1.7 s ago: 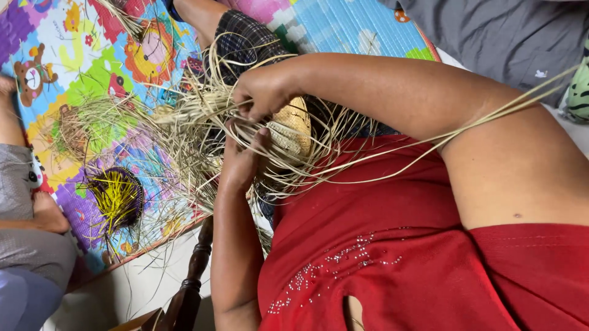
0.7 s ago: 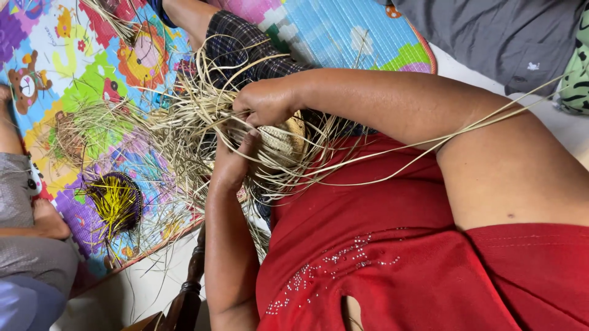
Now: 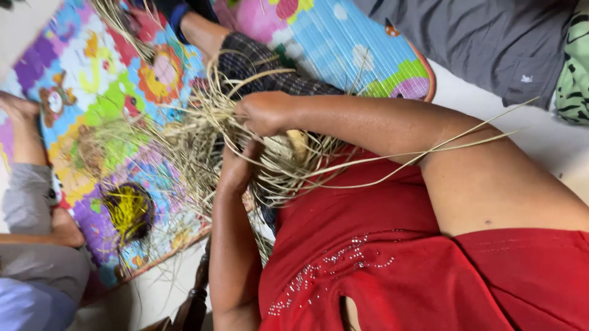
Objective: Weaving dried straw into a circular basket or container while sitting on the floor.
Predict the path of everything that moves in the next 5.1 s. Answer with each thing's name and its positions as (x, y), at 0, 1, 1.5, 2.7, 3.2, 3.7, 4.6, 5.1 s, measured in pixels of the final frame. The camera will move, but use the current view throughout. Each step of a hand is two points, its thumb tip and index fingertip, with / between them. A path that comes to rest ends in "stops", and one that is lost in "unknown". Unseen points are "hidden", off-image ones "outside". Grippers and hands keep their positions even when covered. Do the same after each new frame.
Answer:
partly woven straw basket: (276, 150) (276, 144) (279, 144) (284, 137) (287, 140) (291, 144) (269, 133) (282, 145)
left hand: (257, 131)/(247, 125) (258, 131)/(247, 130) (261, 126)/(251, 122) (271, 141)/(257, 133) (277, 141)/(264, 129) (282, 138)/(259, 131) (274, 146)/(250, 138) (271, 143)/(250, 134)
right hand: (249, 127)/(248, 127) (281, 135)/(275, 127) (270, 129)/(265, 119) (277, 133)/(271, 129) (269, 127)/(269, 127) (268, 122)/(258, 123) (175, 81)/(184, 75) (280, 127)/(268, 130)

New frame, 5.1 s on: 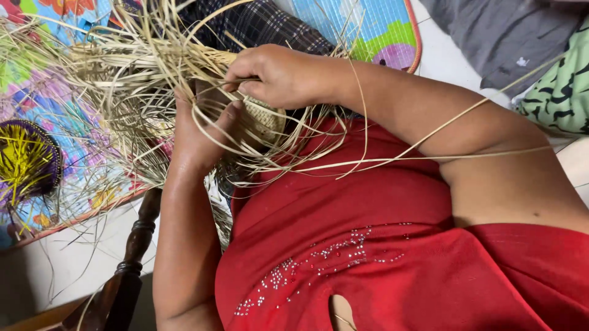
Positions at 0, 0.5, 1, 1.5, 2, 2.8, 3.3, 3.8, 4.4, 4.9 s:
partly woven straw basket: (250, 112) (255, 101) (259, 106) (260, 111) (257, 115) (256, 112) (263, 113) (267, 107) (265, 99) (261, 95)
left hand: (235, 107)/(207, 91) (236, 104)/(206, 84) (239, 107)/(215, 92) (243, 101)/(216, 84) (241, 107)/(215, 85) (239, 95)/(224, 80) (246, 96)/(222, 77) (251, 95)/(218, 77) stops
right hand: (251, 88)/(234, 90) (242, 67)/(213, 81) (248, 74)/(223, 87) (243, 91)/(244, 92) (242, 99)/(240, 92) (235, 77)/(232, 79) (241, 94)/(244, 87) (284, 84)/(269, 92) (285, 98)/(257, 68) (290, 107)/(283, 98)

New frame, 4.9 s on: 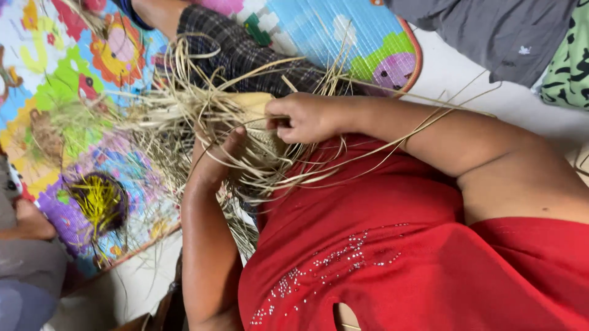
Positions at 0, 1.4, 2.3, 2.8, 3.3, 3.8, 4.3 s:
partly woven straw basket: (256, 129) (261, 141) (261, 131) (252, 122) (247, 130) (242, 132) (240, 142)
left hand: (248, 130)/(221, 120) (246, 131)/(232, 116) (252, 133)/(231, 115) (251, 131)/(223, 118) (238, 119)/(216, 112) (81, 108)/(83, 115) (228, 185)/(217, 173)
right hand: (281, 136)/(275, 129) (239, 114)/(235, 119) (206, 103)/(209, 112) (242, 191)/(250, 191) (256, 165)/(260, 160) (272, 170)/(267, 162) (282, 169)/(266, 161)

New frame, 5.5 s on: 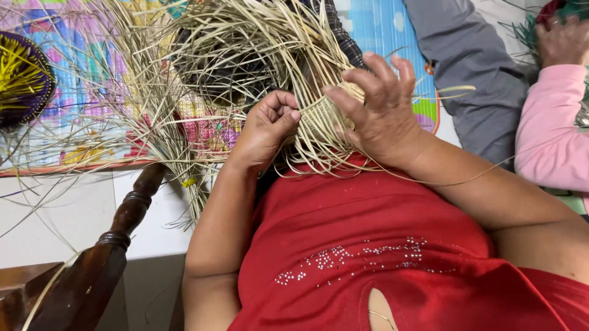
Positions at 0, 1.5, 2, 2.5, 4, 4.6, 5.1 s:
right hand: (332, 118)/(325, 88) (294, 105)/(303, 105) (303, 126)/(304, 125) (310, 130)/(302, 115) (303, 98)/(306, 101) (295, 112)/(304, 99) (292, 94)/(303, 93)

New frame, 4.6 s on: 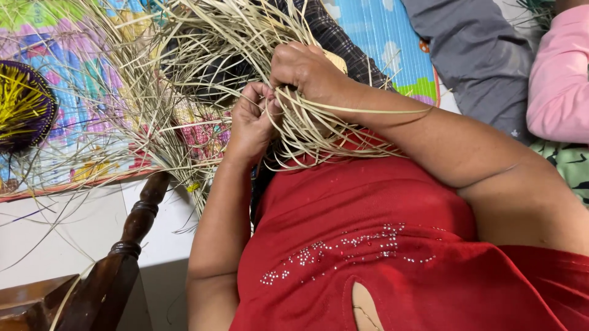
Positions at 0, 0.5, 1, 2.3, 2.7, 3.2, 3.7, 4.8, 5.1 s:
left hand: (281, 101)/(271, 100) (283, 98)/(274, 95) (276, 104)/(267, 102) (277, 105)/(270, 84) (277, 104)/(266, 84) (272, 101)/(264, 95) stops
right hand: (274, 106)/(281, 92) (270, 89)/(281, 86) (288, 120)/(285, 117) (280, 82)/(284, 89) (283, 96)/(287, 92) (280, 76)/(279, 75) (276, 96)/(280, 91) (274, 92)/(291, 84) (290, 122)/(284, 120)

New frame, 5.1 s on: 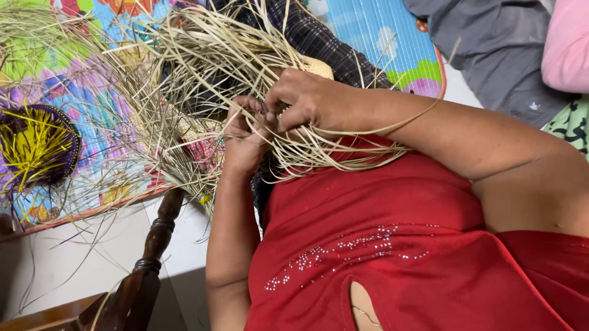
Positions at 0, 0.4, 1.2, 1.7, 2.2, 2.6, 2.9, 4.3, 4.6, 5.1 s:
partly woven straw basket: (299, 109) (300, 104) (302, 109) (303, 117) (302, 118) (303, 118) (302, 110) (304, 112) (302, 114) (302, 125)
right hand: (283, 132)/(279, 131) (261, 118)/(263, 104) (263, 107)/(262, 101) (270, 97)/(270, 97) (269, 111)/(269, 109) (267, 109)/(274, 105) (264, 104)/(268, 103) (266, 95)/(269, 100) (269, 107)/(270, 100) (271, 108)/(271, 105)

